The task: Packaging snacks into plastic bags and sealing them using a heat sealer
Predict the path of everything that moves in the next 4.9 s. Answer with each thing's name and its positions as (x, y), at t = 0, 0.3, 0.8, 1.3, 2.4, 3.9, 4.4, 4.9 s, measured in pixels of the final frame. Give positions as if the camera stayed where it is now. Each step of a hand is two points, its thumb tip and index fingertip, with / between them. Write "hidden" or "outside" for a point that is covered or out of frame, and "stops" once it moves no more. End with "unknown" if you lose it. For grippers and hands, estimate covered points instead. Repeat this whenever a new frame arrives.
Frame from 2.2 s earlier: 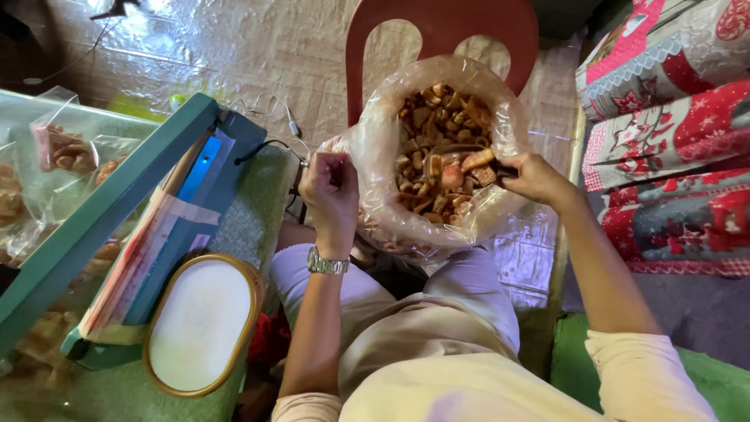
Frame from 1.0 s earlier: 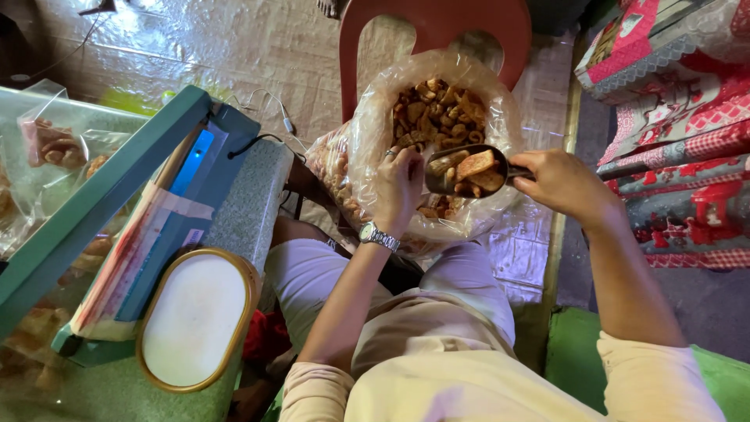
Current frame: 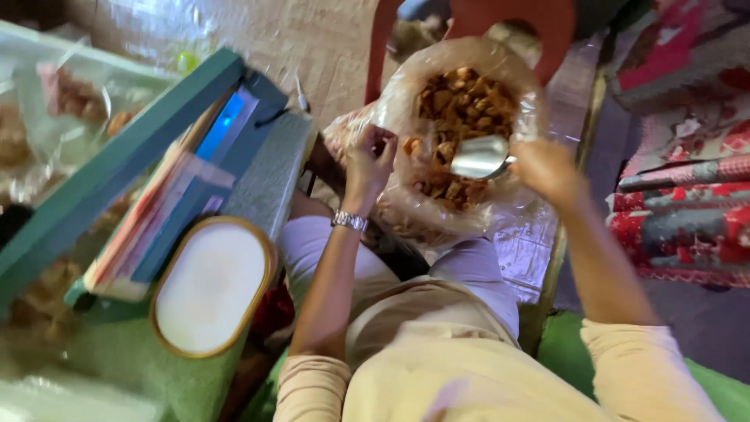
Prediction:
metal scoop: (483, 158) (449, 158) stops
small clear plastic snack bag: (408, 145) (396, 153) (355, 179) (317, 195) (365, 180) (69, 359) (19, 408) (100, 408)
left hand: (393, 138)/(393, 141) (388, 137)/(388, 139) (389, 219)/(359, 133) (314, 238)/(347, 164) (384, 231)/(345, 153) (133, 343)/(81, 305) (109, 320)/(86, 317) (99, 394)/(103, 395)
right hand: (517, 169)/(521, 162) (428, 173)/(444, 110) (348, 181)/(355, 173) (383, 243)/(332, 124) (389, 232)/(362, 144) (178, 268)/(160, 250) (110, 312)/(92, 306) (186, 288)/(171, 286)

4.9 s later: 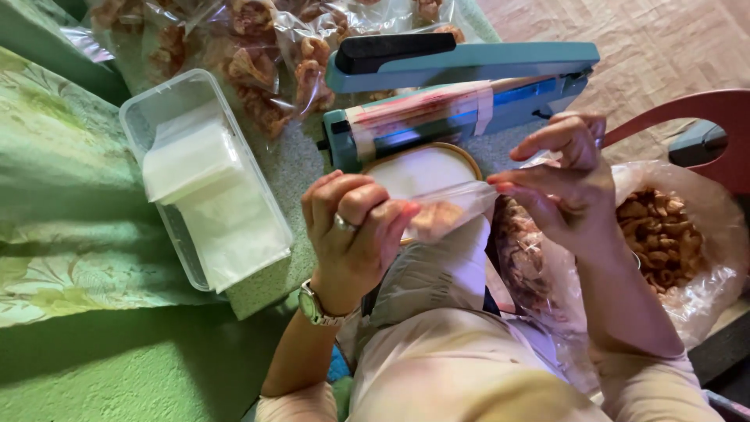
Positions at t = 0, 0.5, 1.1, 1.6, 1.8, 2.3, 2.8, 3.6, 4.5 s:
small clear plastic snack bag: (443, 213) (414, 162) (417, 153) stops
teal heat sealer with lever arm: (462, 64) (462, 64) (462, 64) (462, 64) (462, 64) (459, 91) (461, 87) (465, 87) (468, 90)
left hand: (412, 203)/(398, 205) (382, 116)/(360, 123) (383, 113)/(384, 111) (379, 110)/(384, 109) (361, 97)/(385, 81) (367, 91)/(370, 89) (376, 80)/(387, 53) (368, 57)/(361, 61) (360, 58)/(363, 61)
right hand: (505, 186)/(496, 176) (425, 111)/(429, 115) (434, 102)/(436, 100) (436, 113)/(438, 113) (447, 61)/(444, 78) (335, 54)/outside (333, 59)/(343, 11) (351, 32)/outside (349, 43)/(349, 29)

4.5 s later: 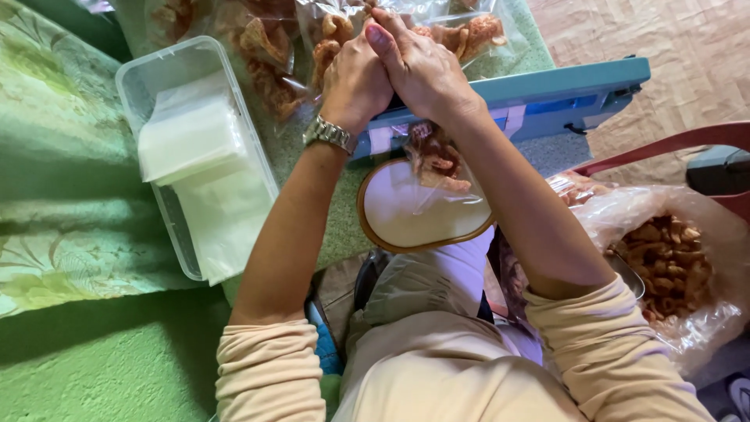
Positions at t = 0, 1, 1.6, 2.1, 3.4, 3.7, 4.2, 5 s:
small clear plastic snack bag: (436, 162) (436, 162) (436, 162) (435, 144) (453, 182) (427, 204) hidden hidden
teal heat sealer with lever arm: (498, 94) (495, 93) (506, 65) stops
left hand: (382, 43)/(385, 45) (386, 37)/(374, 7) (351, 107)/(341, 114) (443, 156)/(387, 103) (448, 204)/(442, 160) (445, 238)/(419, 167) outside (330, 137)/(335, 132)
right hand: (373, 29)/(373, 8) (373, 28)/(375, 4) outside (453, 160)/(477, 111) (455, 206)/(471, 162) (473, 207)/(423, 169) (433, 232)/(418, 199) (428, 229)/(417, 204)

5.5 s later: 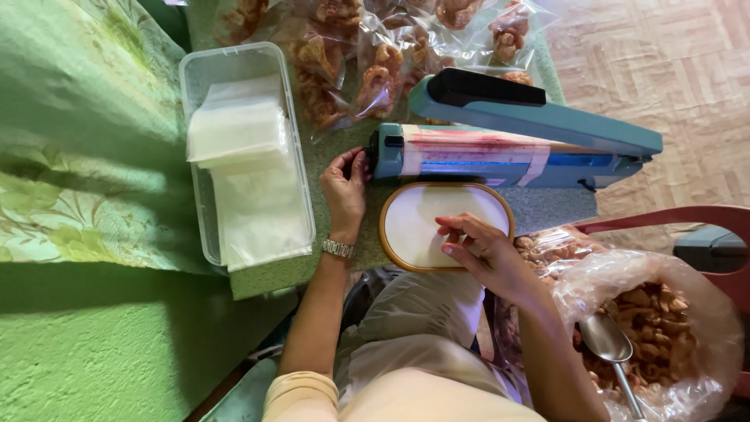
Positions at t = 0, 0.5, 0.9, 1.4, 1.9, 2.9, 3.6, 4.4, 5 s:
metal scoop: (608, 342) (608, 342) (608, 342) (608, 342) (608, 342) (598, 334) (551, 334) (572, 332) (617, 329)
small clear plastic snack bag: hidden hidden hidden (244, 162) (262, 164) (579, 282) (565, 289) (550, 296) (594, 290)
left hand: (363, 153)/(364, 150) (364, 153)/(365, 150) (368, 180)/(346, 154) (241, 153)/(242, 155) (282, 159)/(283, 155) (585, 303)/(587, 298) (507, 324)/(512, 316) (553, 302)/(554, 297) (585, 294)/(590, 288)
right hand: (442, 249)/(435, 226) (442, 250)/(435, 227) (448, 249)/(439, 224) (459, 252)/(452, 228) (419, 246)/(421, 210) (604, 361)/(607, 361) (562, 351)/(559, 345) (591, 357)/(592, 341) (615, 366)/(614, 351)

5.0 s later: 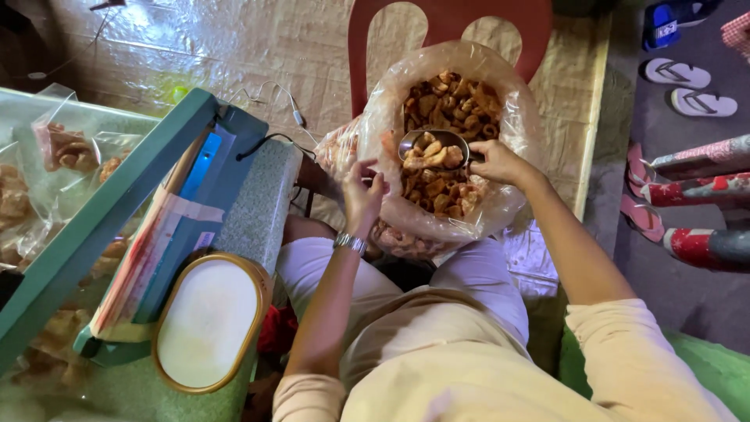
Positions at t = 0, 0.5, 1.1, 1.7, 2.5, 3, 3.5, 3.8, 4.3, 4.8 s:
metal scoop: (436, 151) (445, 158) (472, 168) (466, 160) (437, 193) stops
small clear plastic snack bag: (382, 164) (403, 157) (416, 144) (441, 168) (418, 161) (399, 160) (406, 173) (392, 170) (239, 242) (147, 323)
left hand: (382, 174)/(380, 166) (417, 168)/(409, 154) (422, 162)/(425, 162) (439, 170)/(435, 162) (401, 149)/(400, 145) (400, 187)/(405, 133) (417, 227)/(416, 158) (403, 230)/(399, 182) (217, 277)/(207, 209) (119, 368)/(129, 311)
right hand: (467, 170)/(456, 161) (480, 197)/(478, 191) (516, 191)/(512, 181) (508, 161)/(512, 170) (470, 200)/(467, 183) (410, 158)/(427, 156) (406, 173)/(393, 155) (416, 178)/(383, 122) (284, 270)/(247, 180) (187, 353)/(122, 295)

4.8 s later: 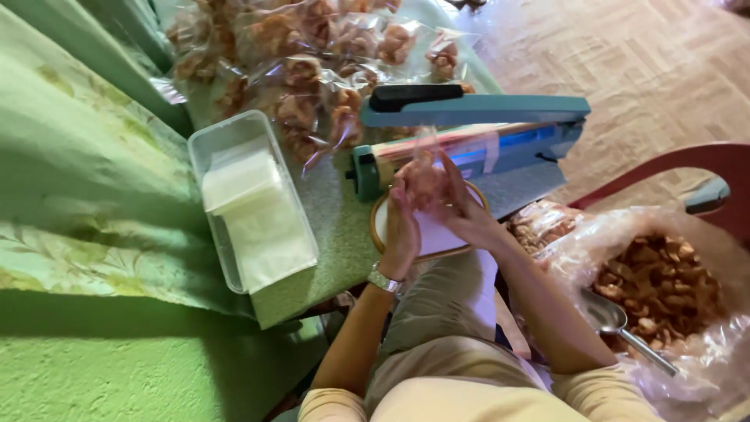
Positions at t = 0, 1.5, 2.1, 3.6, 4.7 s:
small clear plastic snack bag: (425, 178) (440, 209) (430, 185) (432, 196) (430, 192)
teal heat sealer with lever arm: (475, 109) (475, 109) (475, 109) (470, 122) (477, 125)
left hand: (389, 183)/(405, 162) (418, 193)/(409, 198) (401, 147)/(384, 154) (387, 132)/(392, 127) (387, 103)/(385, 109)
right hand: (430, 217)/(440, 151) (476, 190)/(476, 188) (442, 149)/(446, 151) (365, 93)/(373, 51) (382, 73)/(379, 52)

